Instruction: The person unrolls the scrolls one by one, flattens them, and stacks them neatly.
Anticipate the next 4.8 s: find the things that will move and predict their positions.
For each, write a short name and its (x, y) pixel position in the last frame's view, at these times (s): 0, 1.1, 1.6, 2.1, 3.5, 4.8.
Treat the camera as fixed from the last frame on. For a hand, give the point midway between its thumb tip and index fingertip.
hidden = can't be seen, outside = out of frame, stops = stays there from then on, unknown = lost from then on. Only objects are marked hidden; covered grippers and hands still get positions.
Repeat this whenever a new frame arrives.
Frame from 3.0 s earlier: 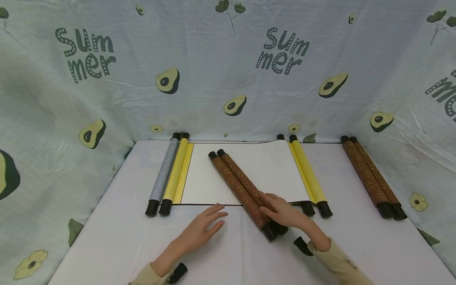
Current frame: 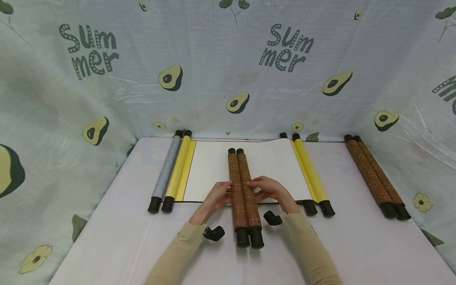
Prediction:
right hand: (244, 185) (243, 180) (244, 182) (249, 179) (257, 175) (255, 187)

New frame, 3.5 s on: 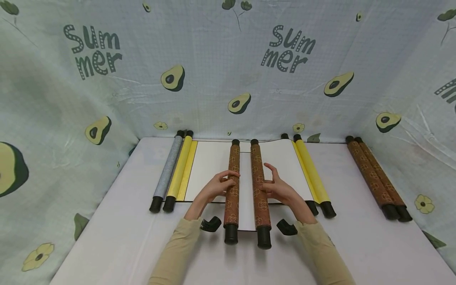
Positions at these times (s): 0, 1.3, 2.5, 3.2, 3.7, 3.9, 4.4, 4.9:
left hand: (235, 179) (234, 186) (230, 186) (229, 186) (226, 187) (225, 187) (226, 188) (222, 188)
right hand: (258, 175) (256, 187) (261, 187) (262, 189) (267, 188) (268, 189) (270, 190) (272, 190)

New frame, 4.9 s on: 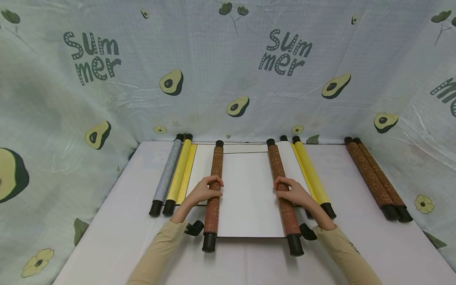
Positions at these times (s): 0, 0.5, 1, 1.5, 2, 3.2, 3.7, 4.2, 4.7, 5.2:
left hand: (220, 190) (220, 191) (215, 189) (212, 189) (211, 184) (204, 183) (204, 186) (201, 186) (200, 186) (196, 185)
right hand: (271, 191) (273, 191) (277, 190) (279, 190) (283, 186) (289, 188) (292, 188) (295, 188) (298, 189) (300, 188)

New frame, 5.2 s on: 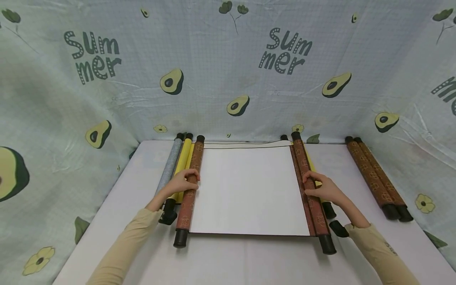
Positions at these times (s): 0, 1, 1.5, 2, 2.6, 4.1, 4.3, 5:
brown patterned scroll: (252, 188) (252, 188) (254, 188) (256, 188) (258, 186) stops
left hand: (196, 184) (195, 183) (195, 182) (196, 183) (196, 180) (190, 180) (189, 180) (187, 177)
right hand: (300, 187) (304, 188) (308, 186) (314, 185) (320, 182) (328, 183) (329, 183) (333, 185)

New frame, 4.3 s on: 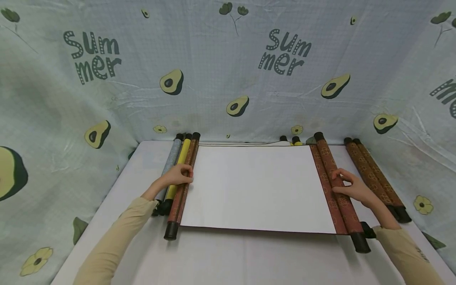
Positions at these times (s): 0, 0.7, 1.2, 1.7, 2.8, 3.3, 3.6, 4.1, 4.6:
brown patterned scroll: (259, 185) (260, 184) (260, 185) (260, 184) (259, 175) (260, 170) (259, 170) (256, 170) (255, 173)
left hand: (189, 180) (187, 177) (187, 177) (187, 176) (184, 159) (183, 161) stops
right hand: (328, 183) (332, 184) (334, 185) (333, 184) (331, 179) (329, 172) (328, 170) (323, 169) (319, 171)

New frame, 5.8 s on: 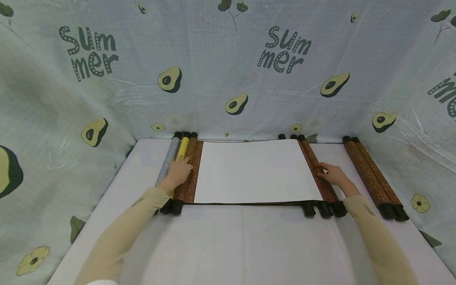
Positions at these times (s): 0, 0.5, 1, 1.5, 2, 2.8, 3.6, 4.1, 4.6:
left hand: (188, 169) (188, 196) (186, 204) (187, 205) (188, 206) (203, 212) (220, 221) (221, 224) (218, 225)
right hand: (313, 170) (321, 190) (328, 204) (327, 203) (338, 197) (367, 190) stops

